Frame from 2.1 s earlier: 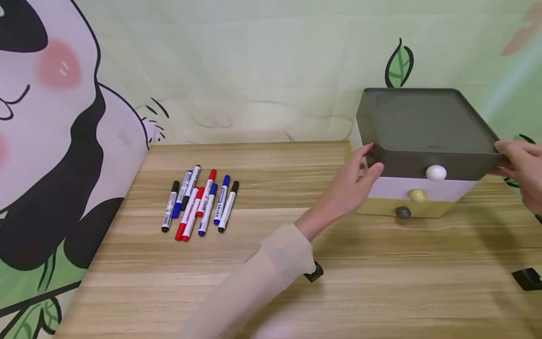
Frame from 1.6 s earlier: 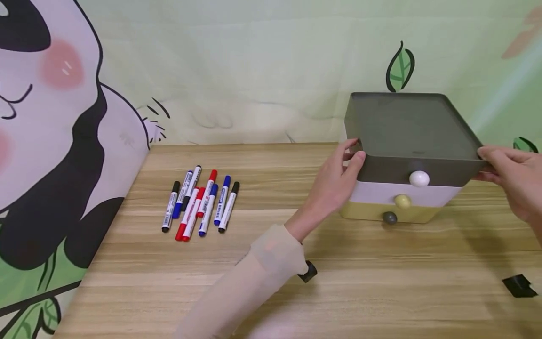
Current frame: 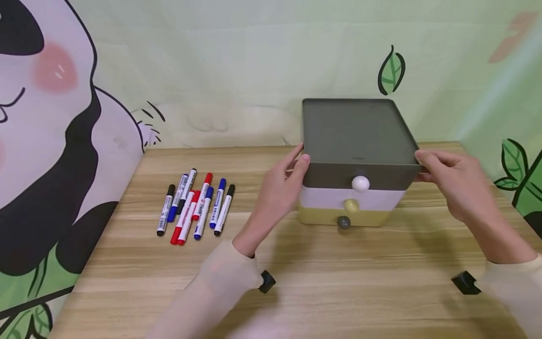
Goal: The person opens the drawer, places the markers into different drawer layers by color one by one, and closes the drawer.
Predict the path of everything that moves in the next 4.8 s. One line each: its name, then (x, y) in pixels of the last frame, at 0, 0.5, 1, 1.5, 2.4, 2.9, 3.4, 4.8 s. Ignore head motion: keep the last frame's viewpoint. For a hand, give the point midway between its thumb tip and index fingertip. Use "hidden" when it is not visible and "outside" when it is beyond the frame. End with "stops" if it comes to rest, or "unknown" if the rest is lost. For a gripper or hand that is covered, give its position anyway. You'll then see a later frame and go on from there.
three-tier drawer cabinet with gray top: (355, 157) (337, 156) (322, 156) (304, 155) stops
gray drawer with white knob: (360, 176) (341, 175) (323, 173) (307, 174) (307, 173) (307, 173) (307, 172) (310, 183)
left hand: (300, 150) (283, 149) (267, 149) (252, 149) (252, 155) (288, 175) (302, 179) (306, 196)
right hand: (398, 155) (380, 154) (363, 151) (349, 150) (349, 144) stops

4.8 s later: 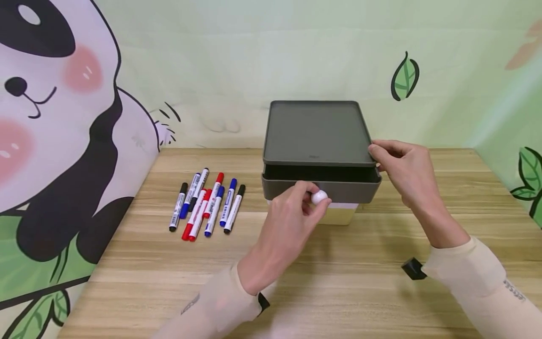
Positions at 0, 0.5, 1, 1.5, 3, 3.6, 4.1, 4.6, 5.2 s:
gray drawer with white knob: (320, 185) (323, 193) (325, 206) (327, 216) stops
left hand: (316, 196) (319, 218) (323, 244) (323, 265) (294, 245) (229, 199) (192, 182) (182, 183) (181, 194)

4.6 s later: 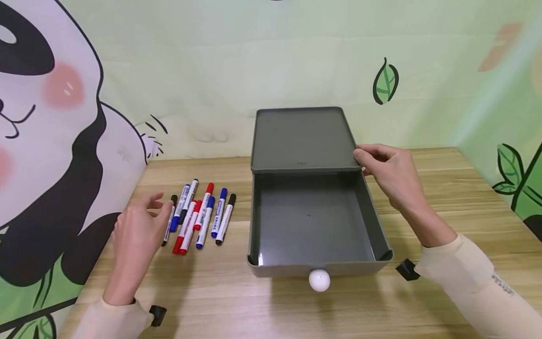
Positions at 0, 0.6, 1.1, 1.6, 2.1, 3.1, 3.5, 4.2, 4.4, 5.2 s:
white marker with black cap: (169, 219) (169, 219) (169, 219) (170, 219) (169, 217) (160, 209) (168, 199) (189, 185) (200, 186) (250, 200)
left hand: (170, 195) (170, 206) (173, 215) (172, 216) (171, 217) (165, 211) (173, 200) (194, 191) (202, 192) (245, 208)

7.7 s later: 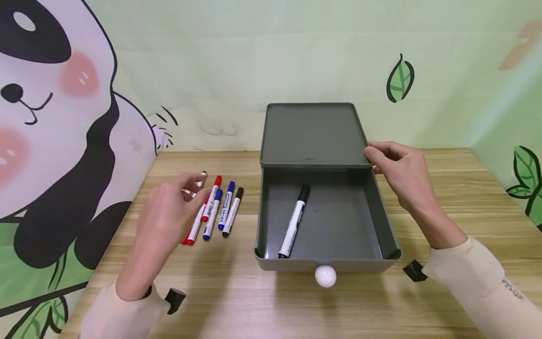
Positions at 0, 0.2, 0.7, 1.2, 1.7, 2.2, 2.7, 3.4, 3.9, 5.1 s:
white marker with black cap: (201, 184) (201, 184) (201, 184) (201, 184) (201, 184) (202, 182) (202, 181) (201, 182) (198, 177) (206, 169)
left hand: (210, 184) (203, 187) (195, 184) (197, 180) (199, 177) (201, 180) (198, 186) (198, 188) (200, 176) (212, 161)

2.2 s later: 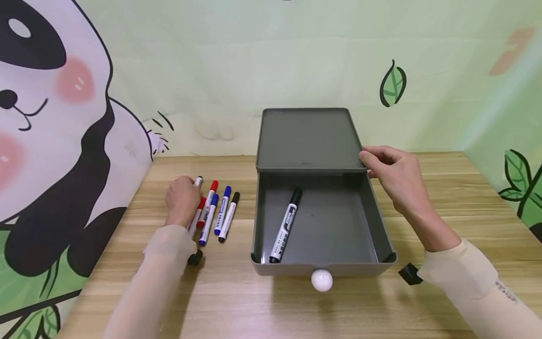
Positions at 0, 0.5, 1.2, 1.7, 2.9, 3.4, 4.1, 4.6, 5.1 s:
white marker with black cap: (196, 186) (196, 186) (196, 186) (194, 181) (201, 173) (205, 172) (226, 174) (257, 180) (290, 193)
left hand: (198, 184) (194, 190) (194, 193) (196, 180) (208, 165) (212, 163) (233, 164) (263, 170) (292, 187)

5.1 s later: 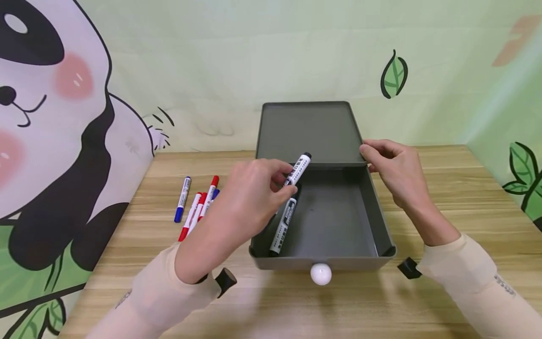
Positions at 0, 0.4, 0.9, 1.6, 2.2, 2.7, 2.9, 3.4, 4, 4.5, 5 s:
white marker with black cap: (288, 187) (299, 195) (302, 219) (313, 224) stops
left hand: (290, 182) (301, 189) (299, 185) (244, 170) (206, 177) (208, 186) (214, 191) (225, 198) (232, 201) (230, 204) (228, 204)

